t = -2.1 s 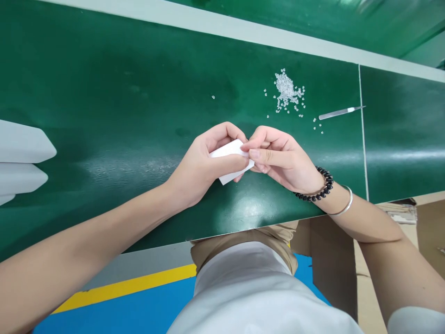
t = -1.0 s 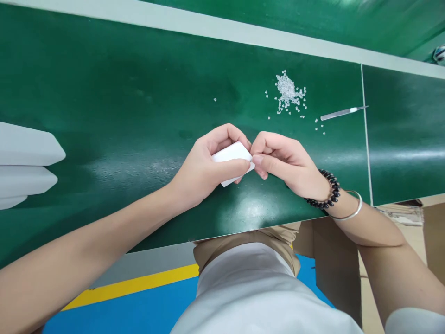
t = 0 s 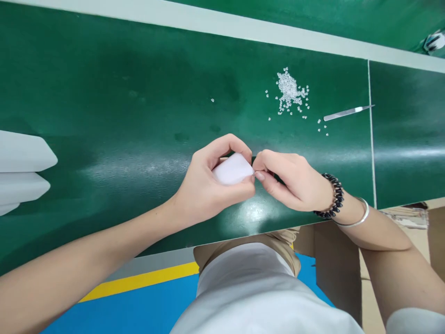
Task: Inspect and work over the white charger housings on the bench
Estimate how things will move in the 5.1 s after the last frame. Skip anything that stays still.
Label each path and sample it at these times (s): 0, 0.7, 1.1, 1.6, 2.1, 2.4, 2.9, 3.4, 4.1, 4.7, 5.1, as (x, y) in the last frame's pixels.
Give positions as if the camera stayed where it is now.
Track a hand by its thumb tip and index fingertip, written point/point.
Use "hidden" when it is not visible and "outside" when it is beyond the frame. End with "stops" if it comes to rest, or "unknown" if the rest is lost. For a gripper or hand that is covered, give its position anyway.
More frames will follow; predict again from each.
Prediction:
white charger housing: (233, 170) (231, 171) (231, 177) (231, 178) (229, 182) (230, 182) (230, 179) (231, 182) (237, 171) (299, 300) (307, 228)
left hand: (252, 180)/(249, 167) (249, 182)/(248, 168) (248, 187)/(246, 174) (250, 185)/(251, 175) (245, 188)/(251, 177) (245, 193)/(251, 177) (248, 191)/(253, 172) (250, 195)/(252, 179) (262, 175)/(245, 149) (289, 302)/(292, 275) (297, 249)/(288, 219)
right hand: (258, 174)/(263, 184) (255, 176)/(259, 186) (255, 181)/(259, 190) (257, 181)/(258, 192) (257, 181)/(256, 195) (256, 181)/(257, 196) (259, 186)/(258, 199) (256, 186)/(260, 199) (248, 190)/(244, 155) outside/(301, 274) (292, 233)/(300, 220)

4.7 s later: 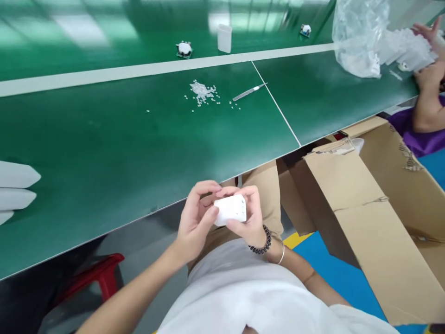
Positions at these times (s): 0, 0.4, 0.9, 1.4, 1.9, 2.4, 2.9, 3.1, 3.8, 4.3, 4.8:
white charger housing: (230, 210) (258, 178) (258, 175) (258, 177) (257, 179) (257, 175) (273, 192) (265, 207) (254, 212) (229, 178) outside
left hand: (218, 210)/(220, 194) (253, 198)/(242, 181) (257, 183)/(252, 173) (258, 187)/(254, 173) (257, 188)/(255, 178) (259, 182)/(255, 175) (252, 197)/(255, 189) (260, 197)/(269, 190) (255, 202)/(261, 196) (207, 168)/(221, 150) (206, 154)/(213, 140)
right hand: (223, 228)/(238, 199) (241, 185)/(251, 177) (240, 177)/(251, 176) (240, 174)/(252, 175) (237, 177)/(252, 178) (240, 175)/(251, 178) (263, 193)/(256, 196) (267, 216)/(248, 216) (258, 226)/(250, 223) (226, 192)/(218, 180) outside/(230, 18)

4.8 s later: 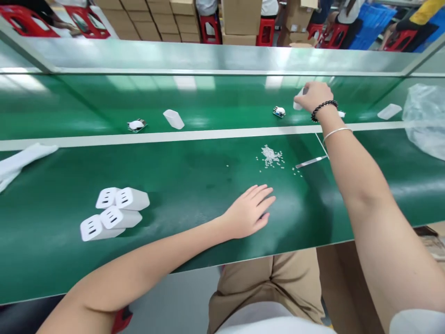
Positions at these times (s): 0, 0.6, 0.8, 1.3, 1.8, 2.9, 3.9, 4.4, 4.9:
white charger housing: (300, 99) (213, 117) (213, 117) (213, 117) (213, 117) (213, 117) (213, 117) hidden hidden
white charger housing: (132, 199) (132, 199) (132, 199) (132, 199) (132, 199) (258, 177) (252, 188) (254, 193) (257, 188)
white charger housing: (120, 218) (120, 218) (120, 218) (159, 201) (215, 173) stops
white charger housing: (99, 228) (99, 228) (99, 228) (144, 201) (206, 187) stops
left hand: (267, 215)/(275, 201) (271, 216)/(276, 201) (270, 215)/(276, 204) (266, 220)/(275, 206) (267, 217)/(276, 204) (246, 184)/(245, 173) (250, 188)/(247, 182) (251, 193)/(249, 183) (257, 195)/(249, 185)
right hand: (300, 86)/(306, 107) (173, 168)/(153, 138) (141, 221)/(74, 197) (140, 215)/(137, 202) (245, 186)/(241, 150) (252, 189)/(253, 164) (288, 161)/(290, 162) (283, 166)/(283, 167) (268, 172)/(267, 174)

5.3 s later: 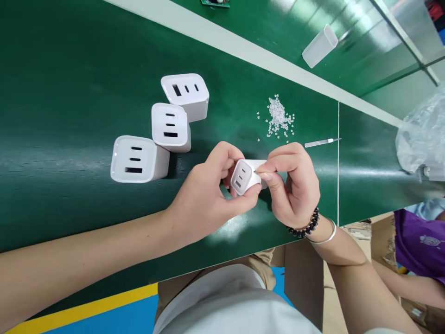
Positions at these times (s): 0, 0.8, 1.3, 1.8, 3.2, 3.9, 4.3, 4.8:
white charger housing: (248, 176) (238, 183) (243, 184) (237, 190) outside stops
white charger housing: (186, 95) (186, 95) (186, 95) (186, 95) (189, 95) (248, 184) (255, 185) (246, 190)
left hand: (255, 188)/(242, 174) (256, 189)/(244, 177) (254, 188)/(241, 179) (256, 189)/(239, 182) (247, 188)/(254, 184) (265, 179)/(249, 175) (262, 176)/(256, 170) (254, 199)/(250, 185)
right hand: (268, 172)/(261, 175) (262, 171)/(263, 171) (256, 175)/(266, 174) (249, 189)/(269, 185) (191, 130)/(160, 69) (247, 195)/(251, 136) (289, 162)/(282, 126) (298, 139)/(292, 131)

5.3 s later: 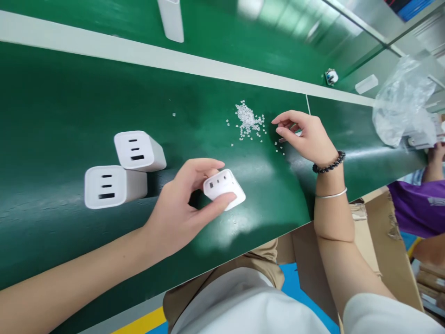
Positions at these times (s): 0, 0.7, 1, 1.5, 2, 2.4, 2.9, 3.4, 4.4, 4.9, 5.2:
white charger housing: (224, 188) (225, 183) (225, 182) (215, 185) (220, 184) (219, 185) (217, 186) (218, 188) (219, 185) (222, 179) (228, 178)
left hand: (232, 196)/(224, 172) (233, 193)/(224, 170) (235, 192)/(223, 167) (238, 190)/(221, 178) (239, 190)/(223, 180) (240, 191)/(223, 181) (240, 191)/(222, 183) (241, 193)/(223, 185) (240, 189)/(221, 182) (234, 185)/(223, 175) (222, 182)/(228, 176)
right hand: (279, 131)/(272, 127) (281, 147)/(282, 150) (276, 146)/(276, 149) (221, 181)/(226, 184) (231, 176)/(229, 173) (224, 174)/(227, 171) (219, 181)/(228, 178) (219, 191)/(228, 181) (220, 186)/(231, 177) (223, 205)/(213, 171) (232, 193)/(216, 170)

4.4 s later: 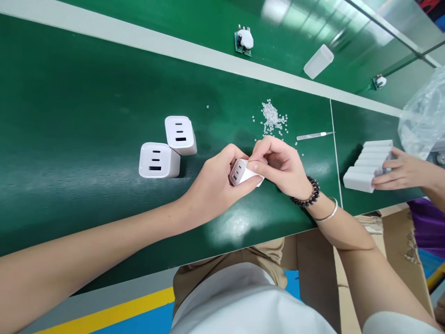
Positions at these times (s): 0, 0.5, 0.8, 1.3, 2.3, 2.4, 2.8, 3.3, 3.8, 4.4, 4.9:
white charger housing: (245, 173) (248, 168) (254, 167) stops
left hand: (261, 180)/(245, 171) (258, 176)/(247, 166) (249, 170)/(253, 166) (249, 172)/(255, 168) (253, 173)/(257, 172) (254, 173)/(258, 171) (252, 171)/(260, 169) (254, 171)/(256, 169) (253, 171)/(256, 172) (251, 174)/(255, 172) (250, 176)/(255, 172)
right hand: (248, 173)/(256, 167) (246, 193)/(241, 159) (255, 183)/(245, 158) (255, 185)/(245, 161) (260, 181)/(250, 161) (261, 180)/(250, 162) (259, 180)/(250, 159) (258, 181)/(247, 161) stops

